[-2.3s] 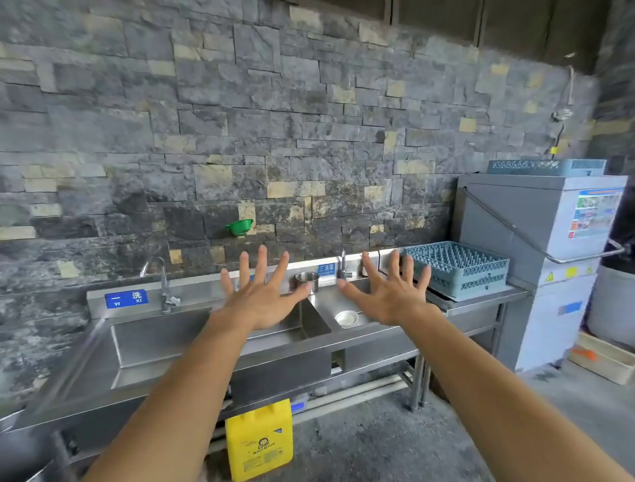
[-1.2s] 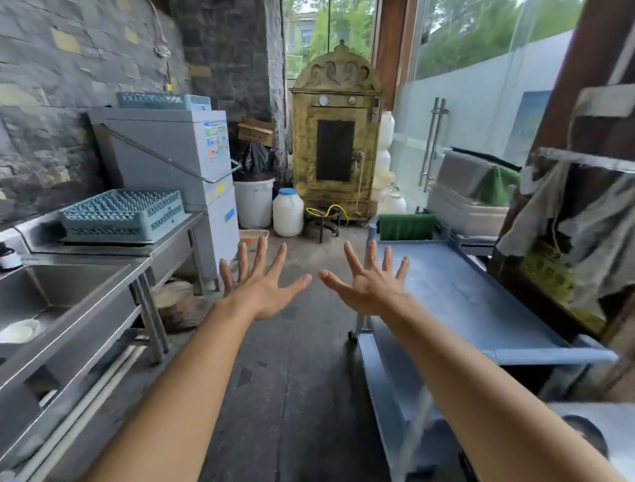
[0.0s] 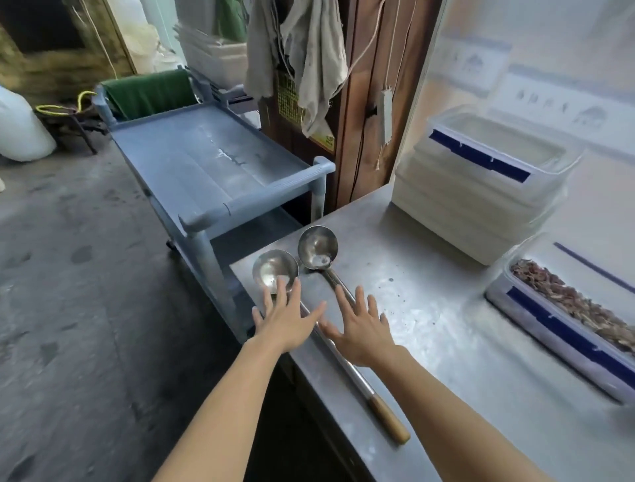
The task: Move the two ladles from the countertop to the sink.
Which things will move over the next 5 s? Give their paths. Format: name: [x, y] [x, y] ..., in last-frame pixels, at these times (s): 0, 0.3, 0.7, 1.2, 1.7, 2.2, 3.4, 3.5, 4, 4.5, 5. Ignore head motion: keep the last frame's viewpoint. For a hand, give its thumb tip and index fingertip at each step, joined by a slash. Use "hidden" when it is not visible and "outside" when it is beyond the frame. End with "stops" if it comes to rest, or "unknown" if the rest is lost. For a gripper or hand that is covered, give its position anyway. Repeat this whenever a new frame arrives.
steel ladle with light wooden handle: [275, 270] [275, 270] [275, 271] [278, 260] [235, 203] outside hidden hidden hidden hidden hidden
left hand: [324, 300]/[296, 276] [329, 314]/[300, 302] [316, 316]/[308, 315] [313, 308]/[312, 308] [274, 261]/[273, 261] [65, 305]/[69, 302] unknown
right hand: [320, 316]/[338, 284] [330, 340]/[347, 310] [341, 358]/[341, 330] [334, 354]/[344, 347] [281, 308]/[292, 308] [42, 358]/[80, 352] unknown

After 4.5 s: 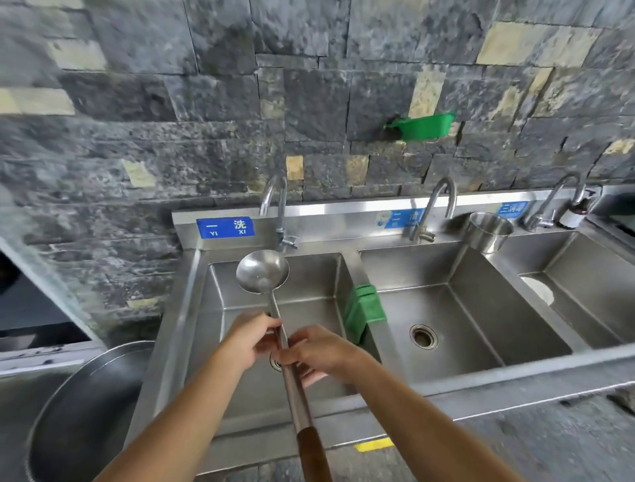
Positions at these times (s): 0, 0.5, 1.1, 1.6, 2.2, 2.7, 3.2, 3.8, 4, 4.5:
steel ladle with light wooden handle: [263, 271] [232, 265] [229, 297] [229, 303] [228, 301] [228, 301] hidden hidden hidden hidden
left hand: [282, 325]/[282, 322] [250, 310]/[249, 302] [236, 342]/[241, 336] [231, 345]/[237, 342] [252, 323]/[242, 306] [352, 255]/[347, 229] outside unknown
right hand: [281, 357]/[283, 355] [248, 326]/[252, 328] [237, 351]/[235, 349] [226, 363]/[230, 366] [257, 324]/[267, 323] [371, 262]/[390, 255] outside unknown

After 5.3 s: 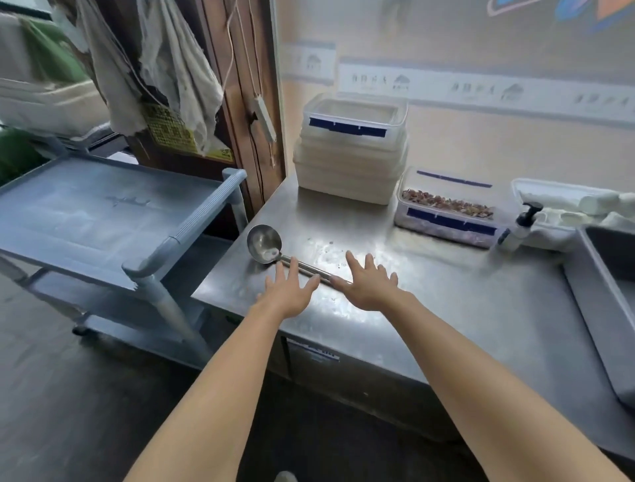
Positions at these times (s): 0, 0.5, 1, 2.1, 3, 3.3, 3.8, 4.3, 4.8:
steel ladle with dark wooden handle: [264, 244] [264, 244] [263, 248] [231, 255] hidden hidden hidden hidden hidden
left hand: [318, 276]/[293, 257] [307, 253]/[302, 270] [313, 268]/[311, 272] [271, 270]/[270, 270] outside unknown
right hand: [333, 276]/[350, 252] [334, 270]/[344, 258] [336, 280]/[337, 277] [297, 271]/[301, 281] outside unknown

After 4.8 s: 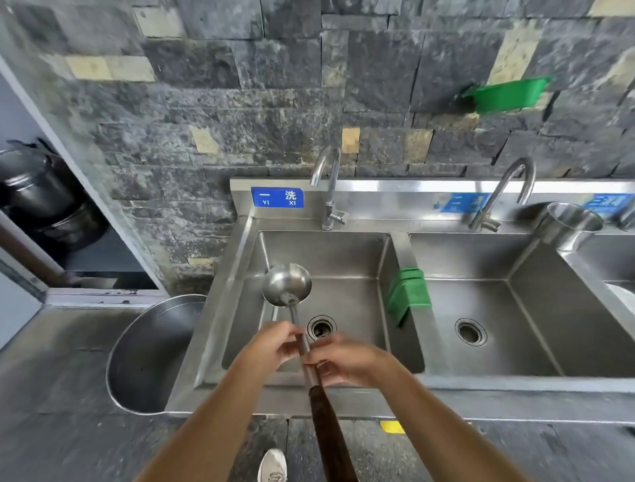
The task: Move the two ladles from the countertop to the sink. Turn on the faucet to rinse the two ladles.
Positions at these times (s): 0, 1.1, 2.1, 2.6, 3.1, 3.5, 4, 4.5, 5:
steel ladle with dark wooden handle: [287, 284] [274, 266] [276, 258] stops
chrome faucet handle: [340, 217] [340, 217] [340, 217] [340, 217] [348, 216] [352, 218] stops
left hand: [303, 334]/[306, 332] [280, 305]/[280, 301] [274, 305]/[271, 305] [308, 234]/[306, 224] [330, 225]/[324, 207] [329, 225]/[324, 212] [329, 222]/[325, 212] [323, 220]/[324, 215] [302, 258]/[304, 253]
right hand: [303, 364]/[299, 363] [275, 319]/[274, 321] [275, 315]/[279, 323] [333, 214]/[353, 212] [344, 215]/[346, 221] [344, 214]/[347, 221] [346, 215]/[350, 222] [347, 217]/[349, 221] [322, 252]/[322, 258]

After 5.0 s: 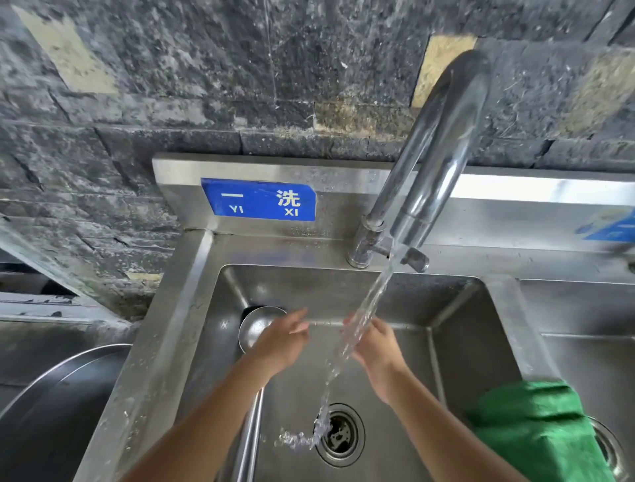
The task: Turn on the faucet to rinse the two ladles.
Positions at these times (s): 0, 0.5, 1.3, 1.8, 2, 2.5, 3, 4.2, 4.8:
steel ladle with dark wooden handle: [261, 328] [261, 328] [266, 347] [291, 395] [296, 406] [314, 389] [328, 368] [339, 368] [338, 361]
left hand: [309, 331]/[311, 313] [245, 410]/[243, 392] [248, 425]/[251, 426] [255, 470]/[248, 472] [257, 481]/[252, 478] [264, 471]/outside [275, 448]/[267, 462] [279, 450]/[283, 426] [300, 429]/[287, 436]
right hand: [349, 321]/[346, 323] [270, 384]/[284, 390] [295, 396]/[286, 397] [300, 407]/[294, 409] [312, 398]/[309, 394] [310, 407]/[313, 375] [339, 413]/[323, 354] [344, 414]/[322, 375] [342, 377]/[344, 401]

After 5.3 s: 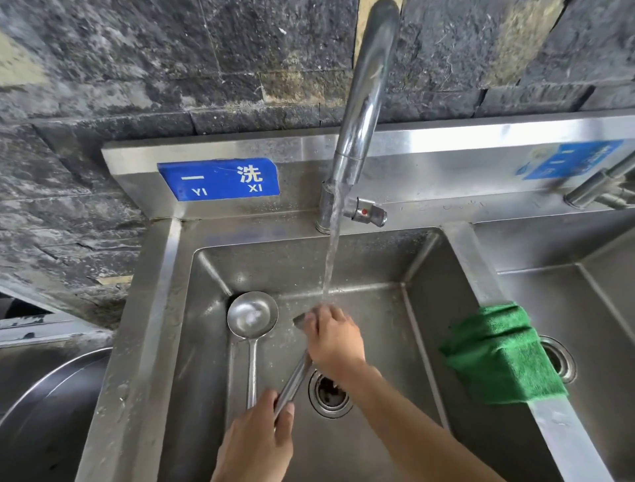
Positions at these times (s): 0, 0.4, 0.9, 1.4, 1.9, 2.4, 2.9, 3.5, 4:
steel ladle with dark wooden handle: [312, 322] [304, 322] [308, 308] [318, 324] [317, 325] [361, 300] [343, 273] [444, 249] [459, 272]
left hand: [292, 392]/[280, 401] [283, 397]/[271, 401] [286, 388]/[273, 389] [285, 402]/[298, 415] unknown
right hand: [313, 312]/[317, 315] [313, 304]/[314, 313] [298, 317]/[298, 315] [332, 291]/[325, 300] [303, 343]/[307, 336] [332, 311]/[325, 321] [313, 293]/[310, 296] [393, 258]/[390, 259] [404, 273]/[407, 273]

